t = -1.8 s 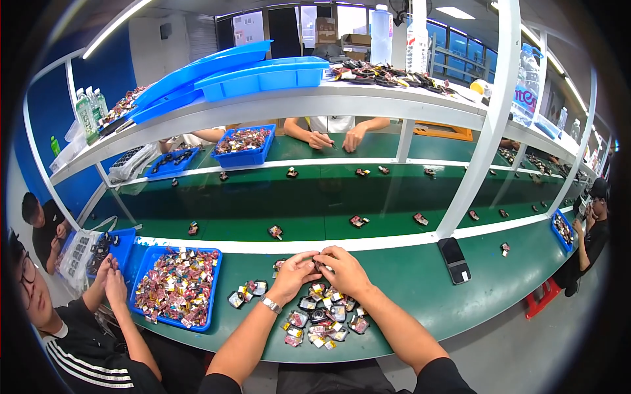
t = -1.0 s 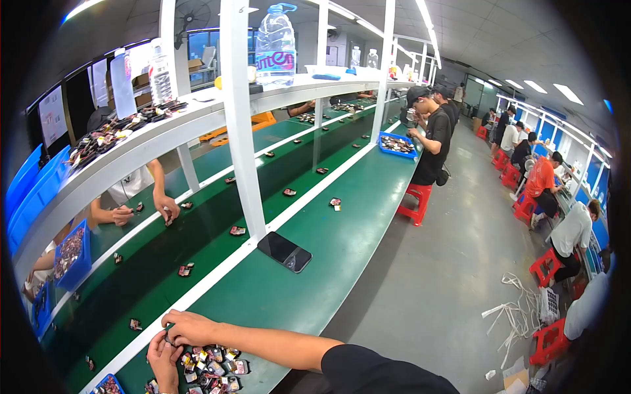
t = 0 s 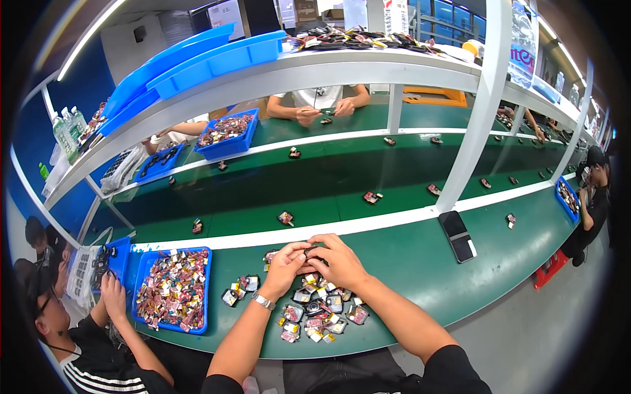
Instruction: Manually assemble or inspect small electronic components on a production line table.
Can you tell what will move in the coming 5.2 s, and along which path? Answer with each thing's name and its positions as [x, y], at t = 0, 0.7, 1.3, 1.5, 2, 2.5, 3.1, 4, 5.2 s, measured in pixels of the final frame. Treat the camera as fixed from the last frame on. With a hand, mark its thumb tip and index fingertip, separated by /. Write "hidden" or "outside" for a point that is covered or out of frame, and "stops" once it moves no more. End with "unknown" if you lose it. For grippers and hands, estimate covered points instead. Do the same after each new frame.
small black casing with circuit board: [307, 255] [328, 251] [330, 248] [334, 250] [334, 249] [333, 249] [333, 249] [317, 250] [340, 236]
left hand: [303, 254]/[309, 246] [303, 255]/[307, 247] [300, 255]/[303, 247] [301, 255]/[304, 247] [303, 257]/[306, 249] [300, 256]/[303, 248] [299, 256]/[301, 248] [302, 254]/[305, 245] [281, 247]/[278, 234]
right hand: [313, 262]/[312, 256] [315, 261]/[312, 256] [312, 262]/[309, 254] [312, 262]/[310, 256] [315, 261]/[312, 257] [313, 263]/[309, 257] [313, 263]/[308, 255] [314, 258]/[311, 252] [295, 237]/[298, 229]

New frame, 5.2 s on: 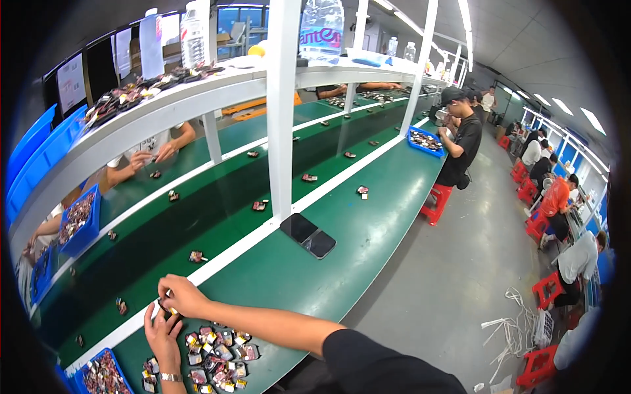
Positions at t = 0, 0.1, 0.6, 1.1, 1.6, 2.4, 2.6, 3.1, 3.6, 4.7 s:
small black casing with circuit board: [165, 302] [164, 282] [131, 294] stops
small black casing with circuit board: [197, 257] [197, 257] [197, 257] [188, 271] [162, 322] [167, 320] [166, 320] [170, 320] [172, 320] [166, 319]
left hand: [160, 316]/[154, 304] [159, 316]/[152, 304] [182, 310]/[184, 304] [178, 308]/[184, 302] [177, 311]/[181, 298] [184, 313]/[182, 301] [187, 315]/[183, 301] [183, 315]/[183, 303] [181, 315]/[182, 303] [179, 313]/[178, 302]
right hand: [167, 302]/[165, 293] [164, 281]/[164, 273] [216, 256]/[223, 235] [206, 272]/[195, 248] [191, 316]/[182, 309] [194, 313]/[190, 309] [191, 312]/[189, 309] [190, 316]/[188, 312] [191, 317]/[185, 313] [184, 311]/[181, 309]

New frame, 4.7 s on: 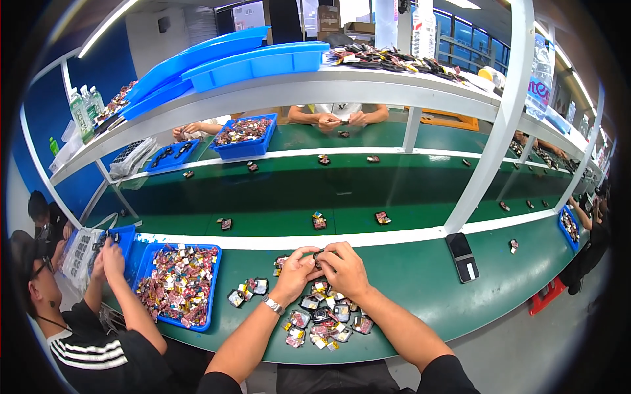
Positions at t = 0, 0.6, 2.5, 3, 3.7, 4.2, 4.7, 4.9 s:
right hand: [323, 261]/[323, 257] [323, 261]/[322, 255] [331, 273]/[321, 251] [328, 267]/[329, 263] stops

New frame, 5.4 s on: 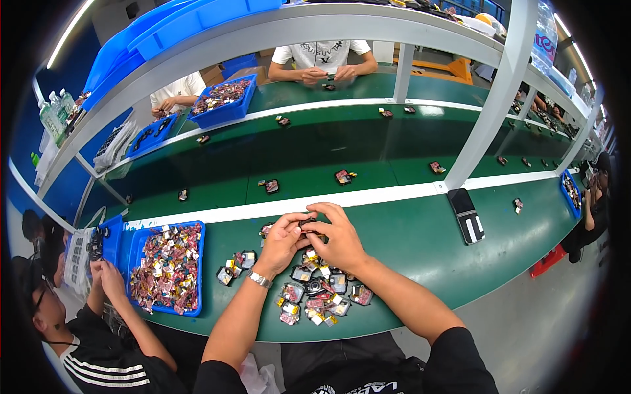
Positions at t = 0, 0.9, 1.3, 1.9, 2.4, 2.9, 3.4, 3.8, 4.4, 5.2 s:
small black casing with circuit board: [307, 226] [305, 225] [304, 225] [305, 220] [327, 174] [355, 172] stops
small black casing with circuit board: [271, 185] [271, 185] [271, 185] [271, 185] [271, 185] [334, 174] [328, 213] [266, 234] [276, 232] [298, 231]
left hand: [300, 226]/[307, 217] [302, 224]/[307, 214] [302, 224]/[307, 214] [290, 225]/[293, 211] [305, 225]/[310, 214] [302, 223]/[304, 220] [301, 222]/[300, 215] [285, 213]/[297, 211] [304, 229]/[308, 210] [304, 232]/[311, 217]
right hand: [313, 235]/[308, 226] [313, 229]/[311, 222] [310, 227]/[311, 222] [297, 237]/[297, 219] [328, 180]/[334, 162] [307, 181]/[313, 170] [322, 210]/[328, 190] [308, 235]/[300, 208] [311, 236]/[312, 227] [312, 235]/[312, 230]

